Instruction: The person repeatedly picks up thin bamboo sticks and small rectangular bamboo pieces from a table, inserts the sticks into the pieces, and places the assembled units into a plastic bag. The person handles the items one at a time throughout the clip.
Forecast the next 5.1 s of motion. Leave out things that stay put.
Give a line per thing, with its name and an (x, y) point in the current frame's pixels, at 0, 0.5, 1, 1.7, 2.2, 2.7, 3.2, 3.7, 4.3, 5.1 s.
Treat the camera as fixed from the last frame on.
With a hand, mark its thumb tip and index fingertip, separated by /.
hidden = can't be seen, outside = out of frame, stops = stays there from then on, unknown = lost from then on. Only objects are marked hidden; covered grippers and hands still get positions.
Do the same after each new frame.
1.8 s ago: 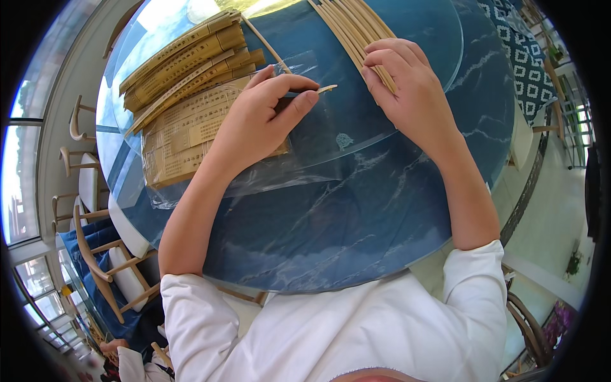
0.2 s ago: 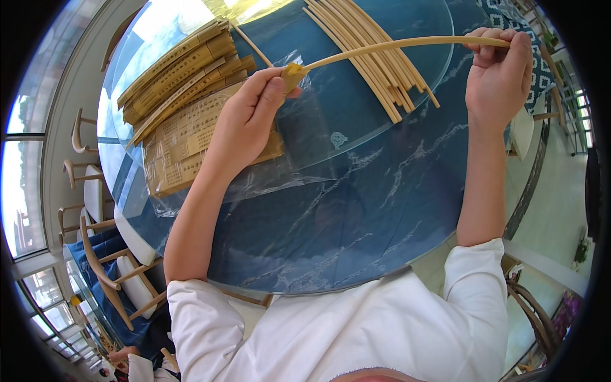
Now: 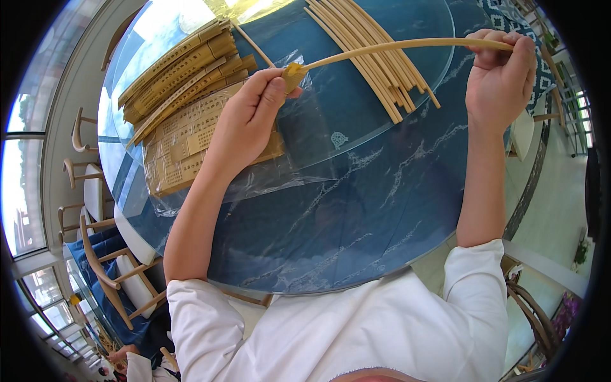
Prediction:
brown paper chopstick sleeve: (289, 79) (287, 81) (285, 84) (283, 84) (285, 85) (293, 87) (296, 91) (304, 98) (301, 104) (196, 121)
bamboo chopstick: (403, 44) (404, 48) (404, 50) (407, 53) (410, 54) (414, 60) (417, 65) (412, 63) (410, 61) (400, 58)
left hand: (279, 82)/(290, 77) (279, 84)/(290, 82) (292, 96)/(295, 84) (290, 93)/(292, 86) (292, 94)/(293, 85) (295, 94)/(298, 93) (295, 100)/(299, 99) (297, 105)/(306, 99) (295, 118)/(313, 87) (306, 121)/(304, 106)
right hand: (524, 45)/(501, 42) (531, 54)/(505, 48) (536, 60)/(506, 49) (543, 74)/(510, 55) (540, 62)/(511, 55) (543, 61)/(516, 55) (546, 59)/(523, 58) (528, 40)/(510, 50) (507, 26)/(495, 37) (490, 16)/(475, 27)

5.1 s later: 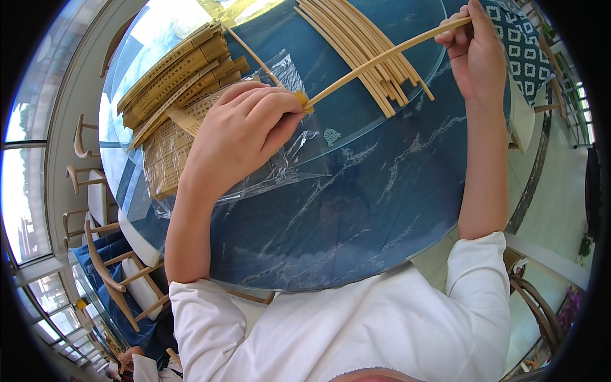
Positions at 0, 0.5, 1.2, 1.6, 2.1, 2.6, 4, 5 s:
brown paper chopstick sleeve: (191, 124) (190, 131) (263, 115) (267, 91) (272, 104) (273, 103) (221, 131) (227, 144)
bamboo chopstick: (391, 52) (386, 57) (373, 51) (364, 45) (362, 47) (360, 48) (328, 60) (325, 89)
left hand: (298, 119)/(294, 105) (297, 127)/(293, 116) (291, 113)/(289, 99) (277, 98)/(275, 78) (270, 94)/(269, 84) (271, 93)/(266, 88) (283, 100)/(274, 108) (292, 113)/(285, 114)
right hand: (480, 4)/(466, 16) (474, 3)/(459, 13) (456, 2)/(445, 15) (452, 1)/(440, 16) (458, 2)/(445, 16) (443, 0)/(429, 16) (387, 29)/(384, 34) (338, 88)/(340, 81)

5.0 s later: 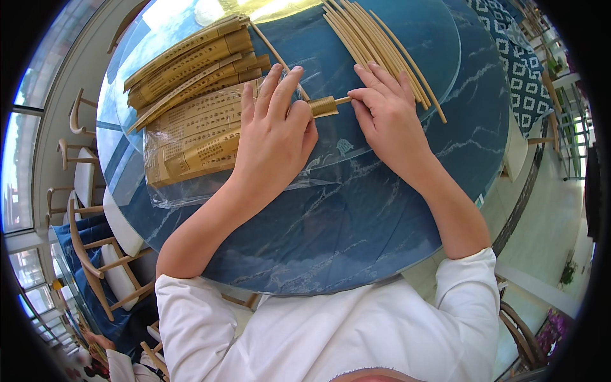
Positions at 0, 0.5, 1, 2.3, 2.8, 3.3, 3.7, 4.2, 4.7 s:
brown paper chopstick sleeve: (237, 139) (236, 143) (237, 142) (215, 128) (222, 108) (224, 108) (227, 109) (217, 123) (220, 122)
bamboo chopstick: hidden hidden hidden (349, 56) (406, 60) (398, 53) (392, 54) (349, 72) (340, 86)
bamboo chopstick: (414, 63) (414, 63) (414, 63) (414, 63) (414, 63) (414, 63) (414, 63) (399, 31) (425, 25)
left hand: (306, 118)/(300, 119) (306, 119)/(301, 117) (308, 121)/(305, 119) (292, 103)/(285, 99) (265, 80)/(258, 82) (270, 83)/(263, 84) (276, 82)/(269, 82) (294, 93)/(292, 92) (297, 99)/(294, 95)
right hand: (354, 101)/(355, 95) (354, 102)/(357, 99) (342, 108)/(344, 105) (391, 78)/(398, 80) (471, 52)/(458, 51) (480, 47)/(465, 47) (465, 46)/(452, 48) (411, 46)/(412, 62) (433, 48)/(443, 41)

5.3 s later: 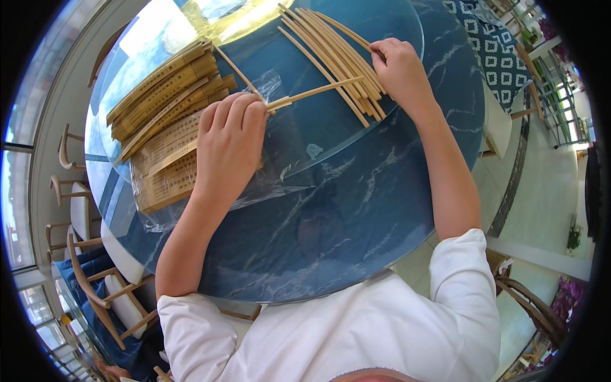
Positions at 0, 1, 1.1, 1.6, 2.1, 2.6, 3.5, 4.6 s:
left hand: (265, 114)/(262, 109) (262, 115)/(260, 112) (263, 117)/(261, 112) (264, 121)/(264, 113) (266, 119)/(263, 115) (266, 119)/(259, 123) stops
right hand: (375, 52)/(373, 46) (345, 82)/(363, 74) (344, 80)/(362, 71) (334, 92)/(347, 80) (321, 105)/(327, 89) (292, 136)/(307, 100) (287, 145)/(302, 105) (291, 157)/(295, 100)

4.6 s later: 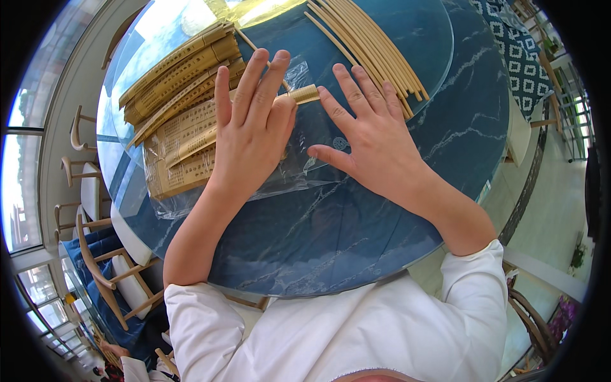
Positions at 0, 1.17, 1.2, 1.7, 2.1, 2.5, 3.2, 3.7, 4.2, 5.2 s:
brown paper chopstick sleeve: (214, 137) (205, 58) (202, 57) (178, 84) (173, 92) stops
clear plastic bag of paper sleeves: (210, 153) (210, 153) (210, 153) (210, 153) (210, 153) (208, 155) (220, 146) (218, 146) (218, 145) (226, 144)
left hand: (289, 105)/(279, 111) (205, 71)/(204, 72) (196, 68)/(195, 69) (203, 72)/(202, 70) (249, 96)/(246, 87) (241, 109)/(240, 99) (234, 111)/(234, 99) (235, 111)/(236, 101) (233, 110)/(234, 101) (206, 107)/(208, 83)
right hand: (314, 149)/(321, 90) (312, 145)/(320, 89) (312, 145)/(321, 88) (318, 138)/(320, 96) (318, 128)/(306, 120) (278, 116)/(279, 106) (269, 115)/(274, 102) (269, 111)/(279, 106) (276, 107)/(274, 102) (382, 57)/(381, 52)

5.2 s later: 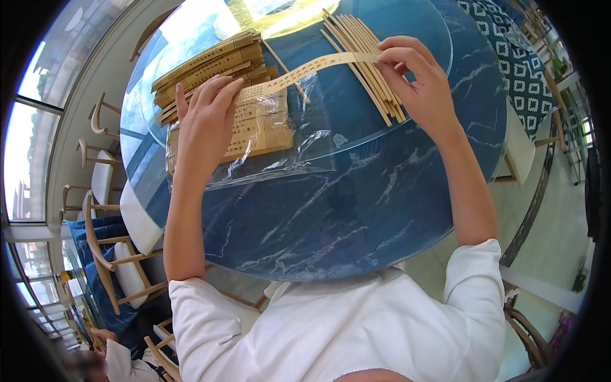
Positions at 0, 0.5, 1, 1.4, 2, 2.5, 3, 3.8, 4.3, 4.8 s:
brown paper chopstick sleeve: (304, 70) (317, 97) (315, 99) (318, 96) (311, 78) (311, 79) (316, 84) (295, 97) (239, 126) (238, 147)
bamboo chopstick: hidden hidden hidden hidden (385, 51) (408, 65) (410, 66) (404, 68) (386, 70) (366, 74)
left hand: (233, 99)/(237, 79) (328, 106)/(323, 86) (323, 106)/(321, 87) (322, 104)/(318, 93) (304, 83)/(305, 77) (303, 85)/(304, 83) (307, 87)/(308, 89) (316, 93)/(313, 89) (311, 98)/(303, 101) (302, 104)/(297, 109)
right hand: (381, 66)/(380, 62) (354, 98)/(360, 89) (376, 109)/(389, 100) (371, 109)/(380, 97) (432, 54)/(428, 53) (494, 58)/(478, 52) (500, 60)/(481, 55) (482, 53)/(467, 50) (450, 49)/(450, 46) (433, 51)/(425, 50)

